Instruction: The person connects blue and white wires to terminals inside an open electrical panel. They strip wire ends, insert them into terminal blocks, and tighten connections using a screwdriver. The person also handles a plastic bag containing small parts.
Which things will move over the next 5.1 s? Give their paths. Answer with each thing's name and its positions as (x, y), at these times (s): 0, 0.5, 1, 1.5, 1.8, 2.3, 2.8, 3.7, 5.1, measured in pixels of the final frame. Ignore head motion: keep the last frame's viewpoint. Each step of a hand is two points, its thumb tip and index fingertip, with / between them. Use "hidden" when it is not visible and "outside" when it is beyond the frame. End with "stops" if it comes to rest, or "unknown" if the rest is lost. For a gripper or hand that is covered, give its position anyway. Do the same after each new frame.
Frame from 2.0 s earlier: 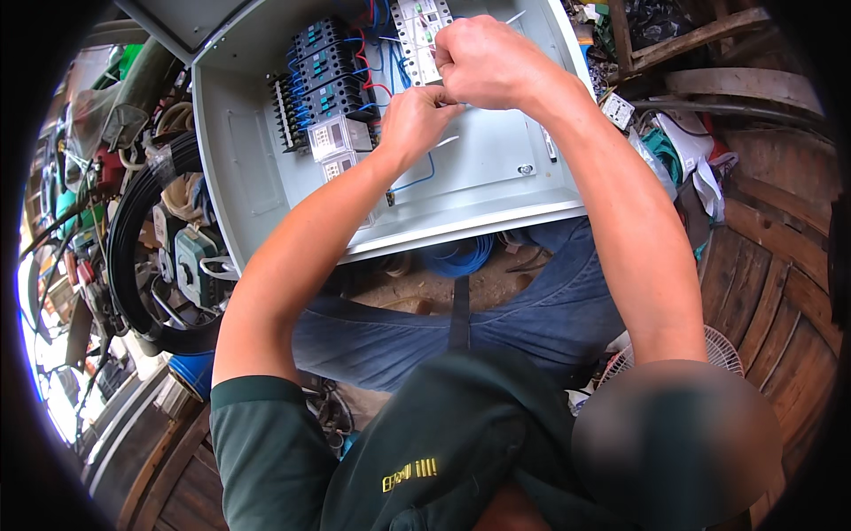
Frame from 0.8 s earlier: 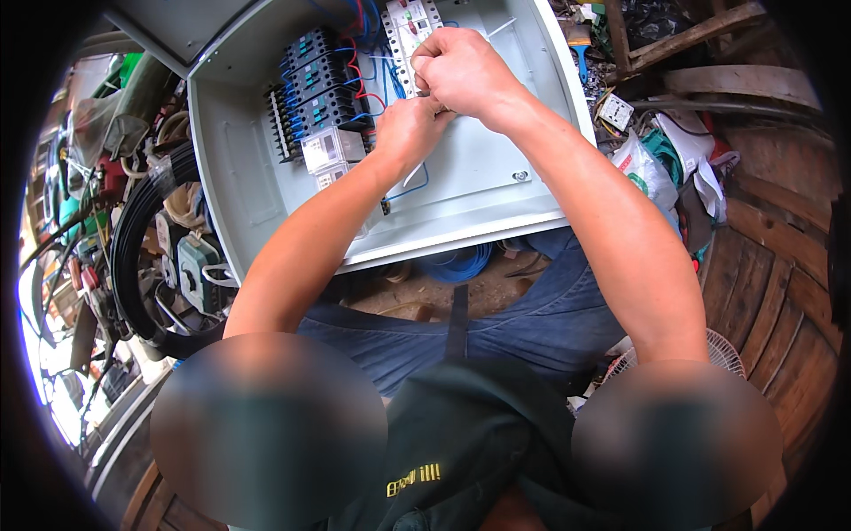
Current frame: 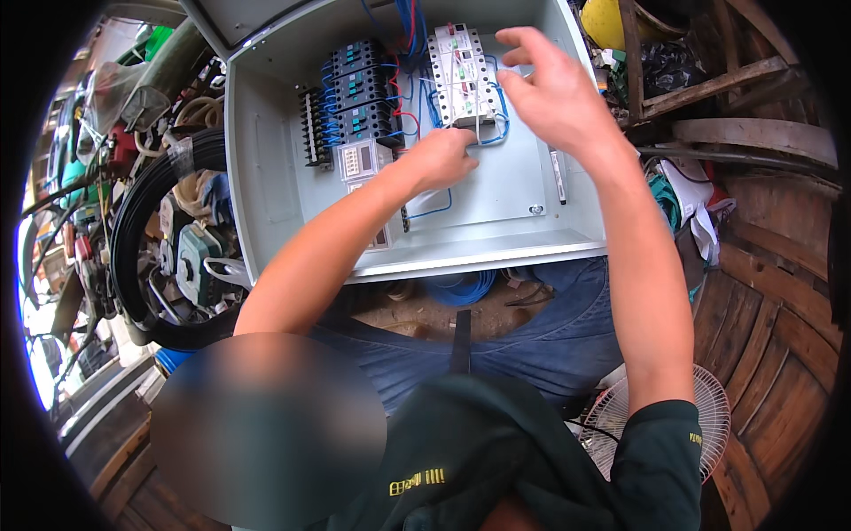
white zip tie: hidden hidden hidden hidden hidden (730, 164) (462, 61) (453, 55) (395, 86)
left hand: (471, 162)/(473, 144) (312, 200)/(316, 188) (320, 205)/(324, 195) (355, 219)/(353, 210) (367, 225)/(362, 213) (423, 182)/(412, 152) (469, 152)/(447, 128) (462, 160)/(438, 124) (473, 161)/(452, 137)
right hand: (503, 72)/(508, 38) (678, 239)/(672, 241) (620, 276)/(610, 279) (638, 284)/(633, 283) (663, 301)/(660, 298) (733, 242)/(738, 227) (517, 39)/(510, 28) (499, 43)/(494, 39) (428, 62)/(421, 65)

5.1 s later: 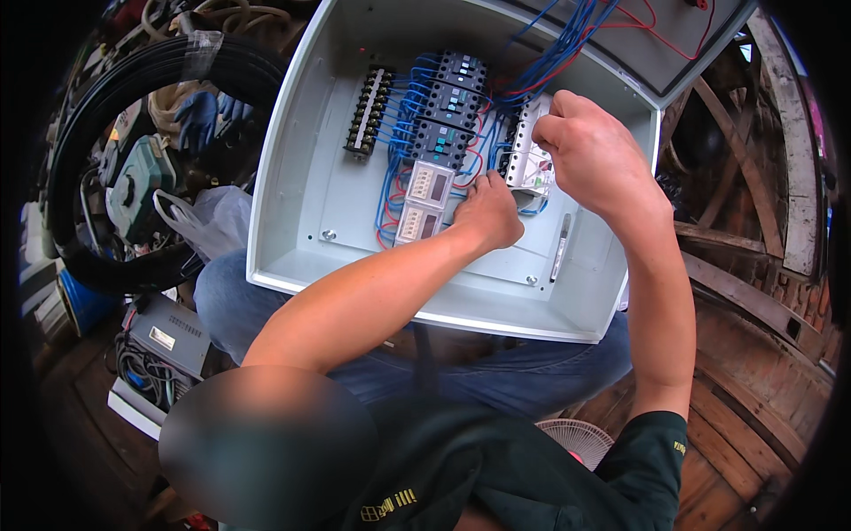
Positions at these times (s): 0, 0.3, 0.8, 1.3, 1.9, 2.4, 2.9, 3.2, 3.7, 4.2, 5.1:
white zip tie: (519, 142) (517, 147) (519, 148) (524, 140) (509, 126) (527, 120) (511, 145) (502, 154) (490, 144) (478, 134) (473, 131)
left hand: (504, 220)/(490, 186) (512, 216)/(492, 184) (513, 212)/(496, 186) (516, 214)/(496, 186) (530, 207)/(501, 183) (533, 208)/(504, 183) (534, 205)/(504, 180) (525, 217)/(504, 191) (480, 174)/(479, 169) (470, 167)/(467, 156) (468, 167)/(465, 161)
right hand: (564, 148)/(556, 145) (563, 153)/(553, 151) (566, 157)/(558, 156) (569, 154)/(563, 151) (546, 130)/(544, 126) (569, 135)/(562, 133) (532, 142)/(533, 135) (526, 148)/(522, 139) (515, 145)/(510, 136) (514, 154)/(504, 139) (495, 139)/(494, 125)

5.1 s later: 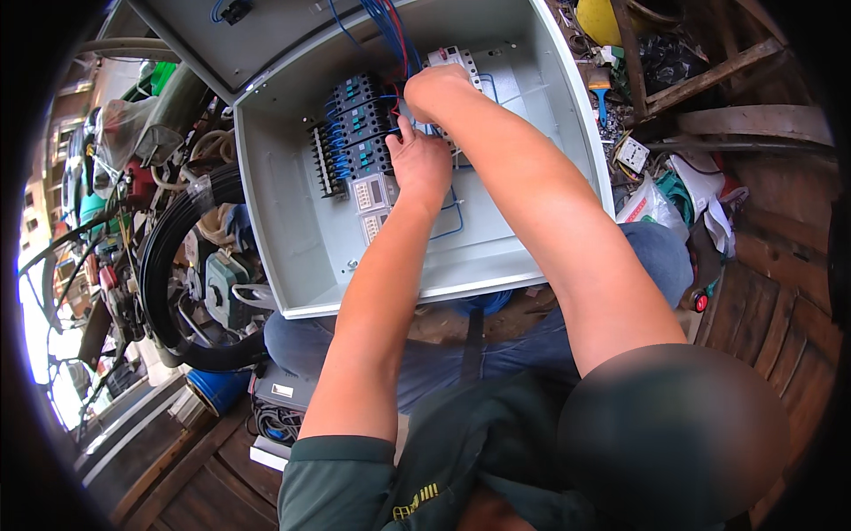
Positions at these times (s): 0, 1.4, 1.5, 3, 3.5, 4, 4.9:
white zip tie: (414, 122) (427, 116) (427, 116) (439, 111) stops
left hand: (433, 152)/(432, 148) (426, 152)/(421, 140) (427, 153)/(422, 139) (427, 119)/(428, 113) (428, 117)/(429, 112) (425, 114)/(424, 100) (428, 120)/(428, 119)
right hand: (427, 118)/(427, 106) (441, 111)/(447, 104) (450, 109)/(447, 104) (449, 115)/(457, 109) (446, 114)/(453, 108) (448, 112)/(452, 106) (449, 109)/(460, 104)

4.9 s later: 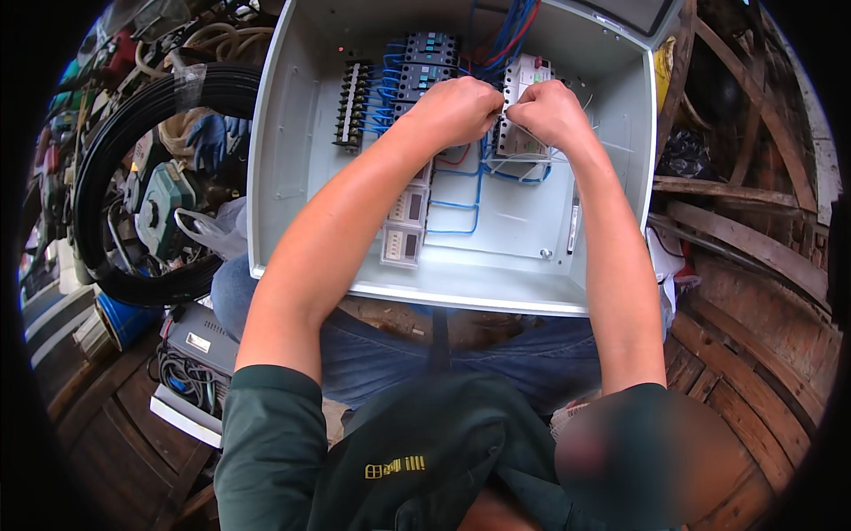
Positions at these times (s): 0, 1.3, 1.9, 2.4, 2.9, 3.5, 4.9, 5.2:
white zip tie: (503, 113) (495, 112) (495, 115) (474, 121) (480, 90) (469, 93) (465, 82) (481, 86)
left hand: (485, 113)/(485, 112) (475, 121)/(472, 115) (479, 121)/(473, 119) (480, 158)/(470, 149) (474, 119)/(471, 106) (475, 114)/(469, 88) (473, 115)/(471, 87) (469, 120)/(469, 111)
right hand: (516, 115)/(522, 114) (510, 110)/(522, 115) (516, 115)/(524, 121) (502, 103)/(512, 109) (506, 97)/(503, 95) (501, 101)/(499, 102) (481, 69)/(477, 87) (503, 68)/(508, 72)

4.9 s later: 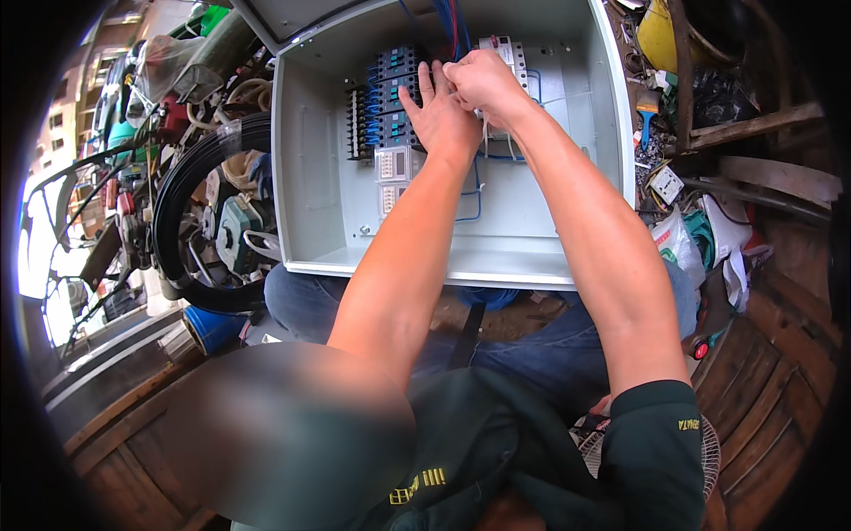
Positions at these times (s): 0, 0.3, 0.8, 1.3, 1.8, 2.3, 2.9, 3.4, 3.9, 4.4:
left hand: (464, 109)/(458, 85) (449, 115)/(450, 107) (493, 161)/(474, 162) (485, 149)/(473, 156) (479, 150)/(473, 155) (479, 147)/(471, 155) (468, 147)/(481, 126) (469, 146)/(472, 138) (448, 179)/(463, 156) (384, 221)/(391, 207)
right hand: (444, 66)/(449, 84) (456, 59)/(469, 61) (556, 95)/(559, 105) (557, 96)/(562, 106) (551, 104)/(558, 110) (542, 112)/(551, 115) (551, 111)/(561, 116) (551, 113)/(561, 113) (605, 87)/(593, 89) (697, 286)/(698, 289)

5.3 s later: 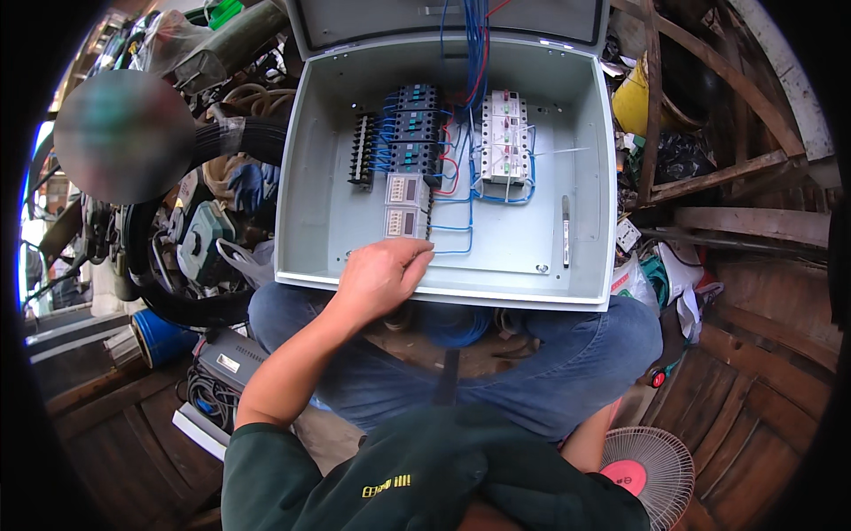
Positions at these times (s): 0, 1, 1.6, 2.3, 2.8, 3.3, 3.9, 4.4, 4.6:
grey metal electrical panel box: (449, 170) (466, 167) (462, 181) (448, 185) (448, 196) (472, 204) (481, 203) (493, 191) (496, 188)
white zip tie: hidden (565, 128) (562, 165) (584, 170) (583, 128) (580, 89) (561, 96) (563, 91) (563, 87)
left hand: (432, 256)/(432, 245) (461, 300)/(438, 299) (410, 304)/(377, 289) (361, 293)/(347, 274) (339, 286)/(322, 268) (391, 322)/(378, 308) (403, 251)/(394, 266) (405, 252)/(403, 254) (403, 249)/(404, 249)
right hand: (603, 352)/(601, 358) (601, 168)/(609, 176) (584, 215)/(594, 227) (612, 219)/(616, 219) (615, 169)/(621, 174) (620, 126)/(622, 126) (601, 140)/(608, 140) (605, 136)/(609, 135) (605, 135)/(609, 133)

